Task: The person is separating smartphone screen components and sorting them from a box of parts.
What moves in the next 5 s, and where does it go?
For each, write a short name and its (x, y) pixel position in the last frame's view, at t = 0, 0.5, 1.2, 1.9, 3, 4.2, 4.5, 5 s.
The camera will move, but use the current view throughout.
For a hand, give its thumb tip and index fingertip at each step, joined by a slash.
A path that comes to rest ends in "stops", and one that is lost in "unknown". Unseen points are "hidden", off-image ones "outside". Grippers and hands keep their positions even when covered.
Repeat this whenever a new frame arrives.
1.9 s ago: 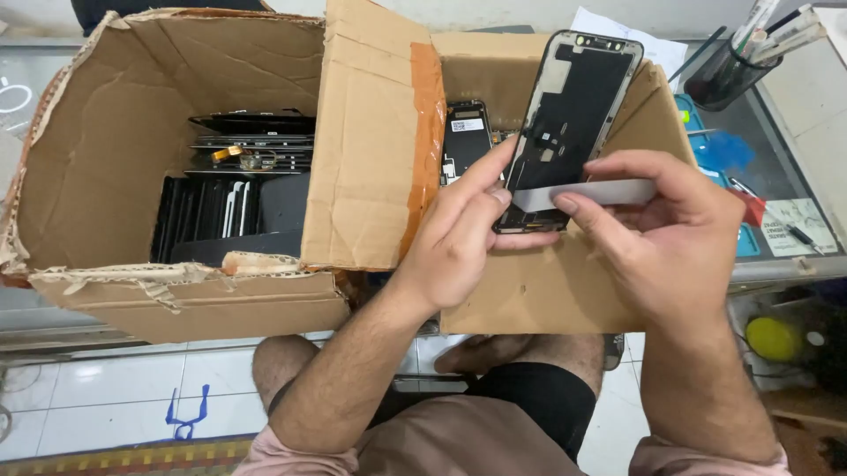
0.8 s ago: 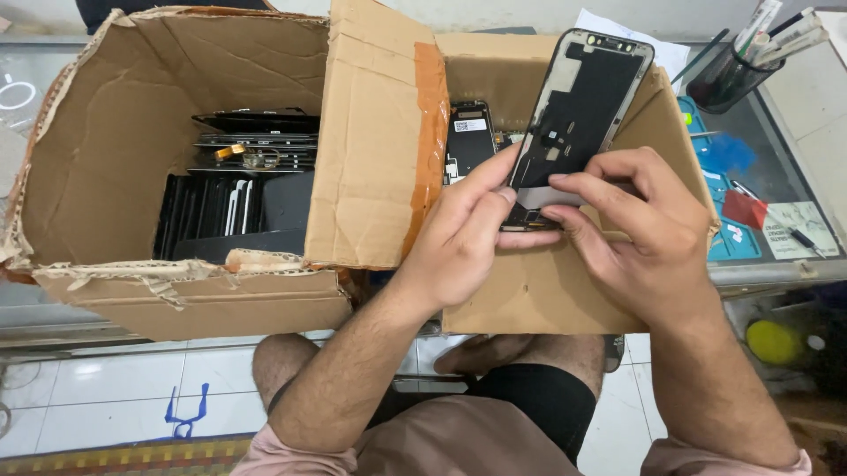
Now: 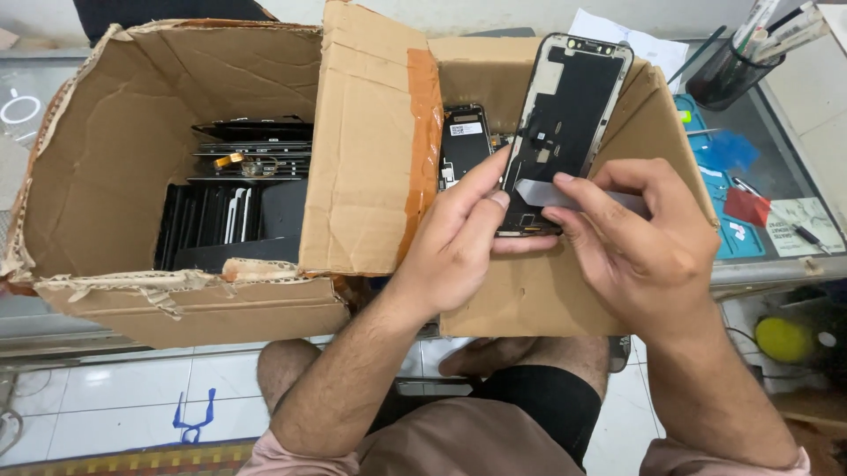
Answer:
black smartphone screen panel: (561, 134) (561, 133) (533, 118) (525, 124) (518, 124) (530, 121) stops
thin metal pry tool: (569, 196) (565, 195) (554, 235) (544, 237) (543, 247) (542, 247) (543, 250) (540, 255)
left hand: (502, 193)/(537, 141) (504, 192)/(538, 141) (489, 172)/(489, 116) (498, 174)/(490, 119) (493, 175)/(483, 116) (499, 184)/(486, 118) (500, 185)/(490, 120) (497, 185)/(483, 121)
right hand: (558, 200)/(565, 177) (553, 199)/(561, 172) (554, 242)/(564, 215) (541, 245)/(552, 219) (536, 255)/(549, 227) (539, 247)/(546, 230) (539, 248)/(545, 229) (526, 255)/(544, 231)

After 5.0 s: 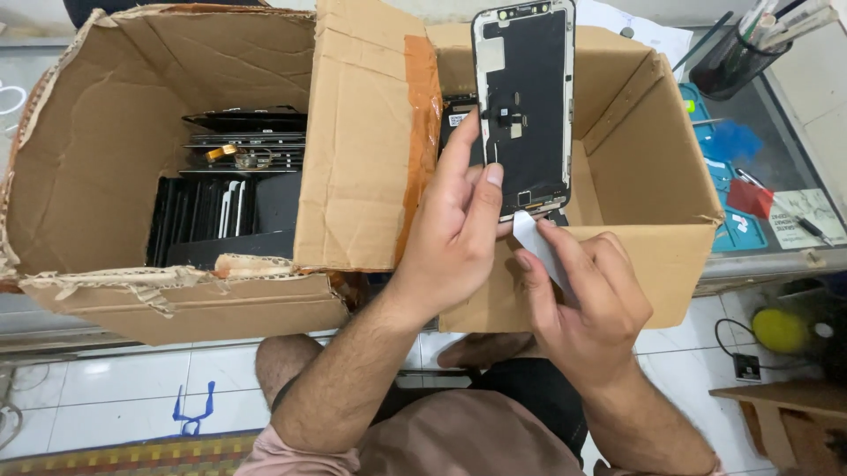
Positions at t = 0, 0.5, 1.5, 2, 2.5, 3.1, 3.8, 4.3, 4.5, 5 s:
black smartphone screen panel: (525, 110) (528, 111) (527, 112) (527, 114) (533, 109) (549, 106) (577, 121) (585, 128) stops
thin metal pry tool: (540, 249) (541, 241) hidden hidden hidden (685, 130) (619, 205) (620, 196) (615, 195) (607, 194)
left hand: (496, 176)/(481, 109) (497, 173)/(488, 114) (497, 172)/(479, 111) (497, 169)/(476, 111) (500, 168)/(489, 105) (517, 191)/(498, 101) (521, 196)/(519, 116) (520, 181)/(524, 129) stops
right hand: (526, 249)/(544, 224) (537, 247)/(543, 220) (464, 475)/(444, 439) (400, 383)/(394, 353) unknown

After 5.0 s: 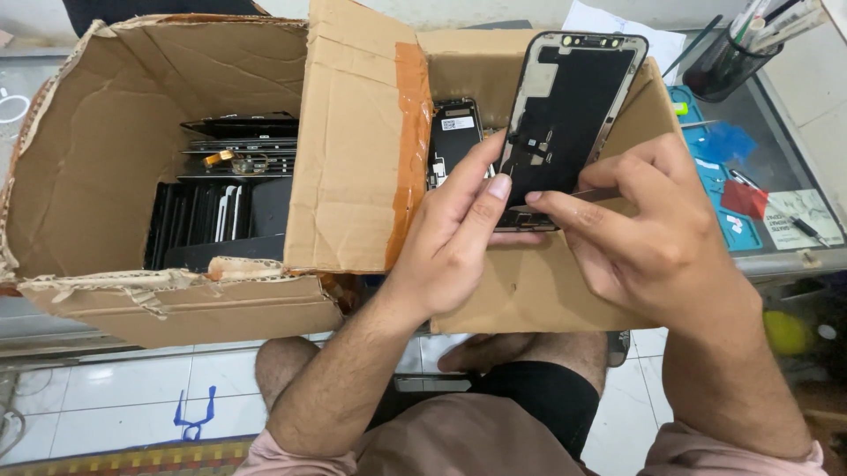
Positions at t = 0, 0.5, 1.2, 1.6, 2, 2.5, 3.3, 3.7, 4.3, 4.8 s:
black smartphone screen panel: (562, 131) (560, 128) (550, 127) (553, 126) (541, 123) (534, 122) (575, 140) (597, 188) (588, 157) (576, 138)
thin metal pry tool: (589, 194) (578, 195) (571, 190) (572, 192) (581, 220) (542, 246) (573, 232) (568, 246) (560, 234) (557, 223)
left hand: (501, 183)/(507, 132) (490, 188)/(501, 135) (489, 186)/(498, 128) (491, 185)/(503, 128) (494, 183)/(496, 122) (493, 186)/(487, 126) (506, 197)/(519, 143) (513, 217)/(539, 179) (507, 203)/(533, 166) (505, 193)/(527, 150)
right hand: (567, 206)/(537, 197) (555, 207)/(529, 184) (556, 194)/(534, 171) (552, 200)/(541, 172) (578, 225)/(589, 197) (548, 259)/(555, 228) (561, 222)/(569, 213) (573, 225)/(564, 232) (559, 223)/(559, 226) (525, 222)/(538, 211)

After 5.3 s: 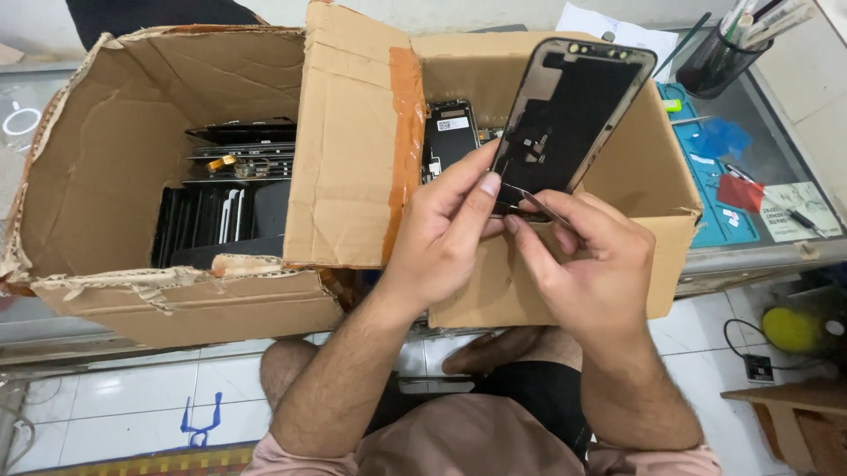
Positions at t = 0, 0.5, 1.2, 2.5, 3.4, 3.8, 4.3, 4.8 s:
black smartphone screen panel: (560, 127) (561, 125) (527, 128) outside outside outside outside outside
thin metal pry tool: (545, 210) (553, 203) (510, 212) (450, 56) (453, 63) (463, 52) stops
left hand: (494, 183)/(515, 141) (506, 167)/(513, 199) (472, 114)/(550, 172) outside outside/(495, 6) outside outside outside
right hand: (515, 217)/(527, 203) (512, 213)/(526, 199) (486, 229)/(496, 211) (451, 61)/(445, 31) (437, 66)/(438, 42) (451, 57)/(454, 31) (449, 59)/(456, 31) (446, 62)/(452, 31)

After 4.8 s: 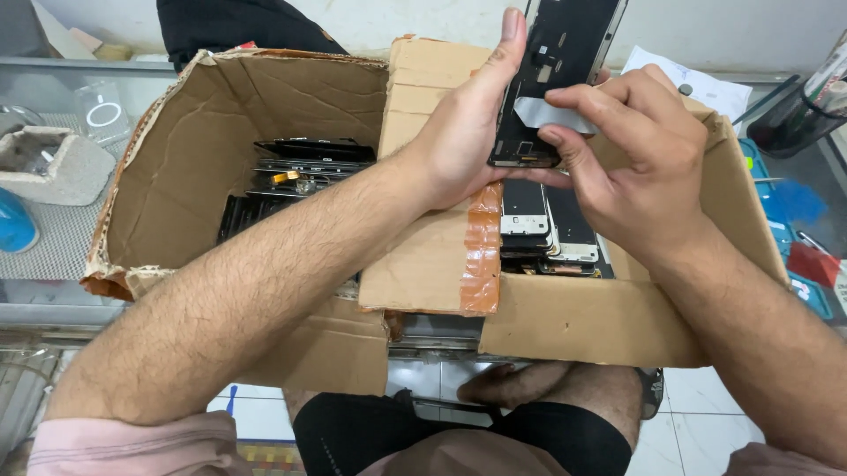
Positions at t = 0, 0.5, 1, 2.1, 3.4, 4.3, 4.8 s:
black smartphone screen panel: (556, 59) (550, 59) (554, 66) (562, 76) (577, 71) (600, 60) (594, 64)
thin metal pry tool: (559, 116) (600, 99) (592, 100) (594, 102) (617, 94) (570, 108) (569, 111)
left hand: (515, 10)/(615, 64) (513, 13)/(597, 63) (518, 17)/(599, 88) (531, 22)/(604, 108) (552, 37)/(605, 119) (555, 42)/(606, 115) (562, 66)/(593, 139)
right hand: (545, 121)/(556, 93) (578, 102)/(597, 82) (572, 100)/(586, 75) (574, 101)/(587, 85) (599, 95)/(600, 66) (598, 94)/(579, 101) (597, 109)/(590, 103)

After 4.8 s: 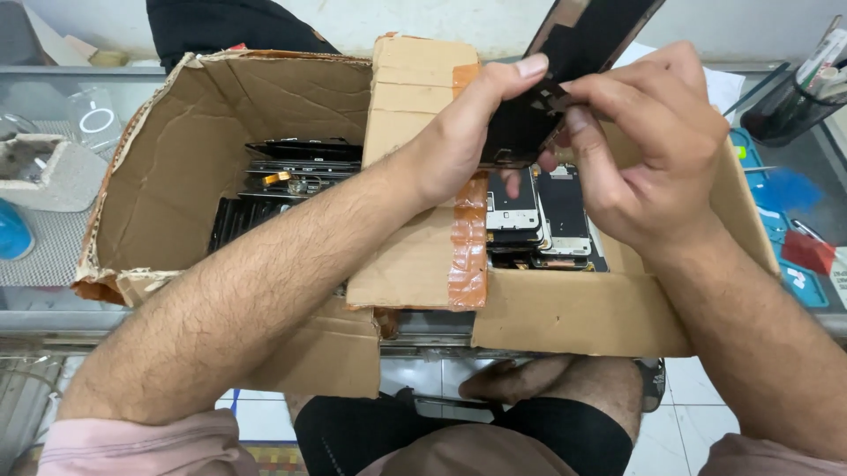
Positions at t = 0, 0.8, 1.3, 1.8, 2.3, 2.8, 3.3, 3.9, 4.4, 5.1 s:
black smartphone screen panel: (569, 56) (568, 60) (572, 60) (584, 57) (591, 69) (589, 68) (594, 67) (598, 88) (626, 81) (629, 83)
thin metal pry tool: (549, 104) (548, 110) (577, 127) (609, 146) (643, 166) (634, 171) hidden hidden hidden hidden
left hand: (536, 58)/(573, 131) (536, 41)/(601, 92) (542, 48)/(593, 116) (558, 72)/(593, 114) (562, 89)/(579, 139) (560, 85)/(542, 145) (551, 84)/(545, 152) (539, 37)/(583, 113) (546, 108)/(582, 62) (548, 123)/(594, 64)
right hand: (576, 101)/(569, 96) (583, 105)/(544, 106) (579, 100)/(566, 102) (539, 138)/(568, 94) (564, 130)/(563, 130) (574, 138)/(560, 138) (565, 143)/(554, 145) (625, 87)/(635, 113) (635, 110)/(662, 153) (642, 113)/(667, 159)

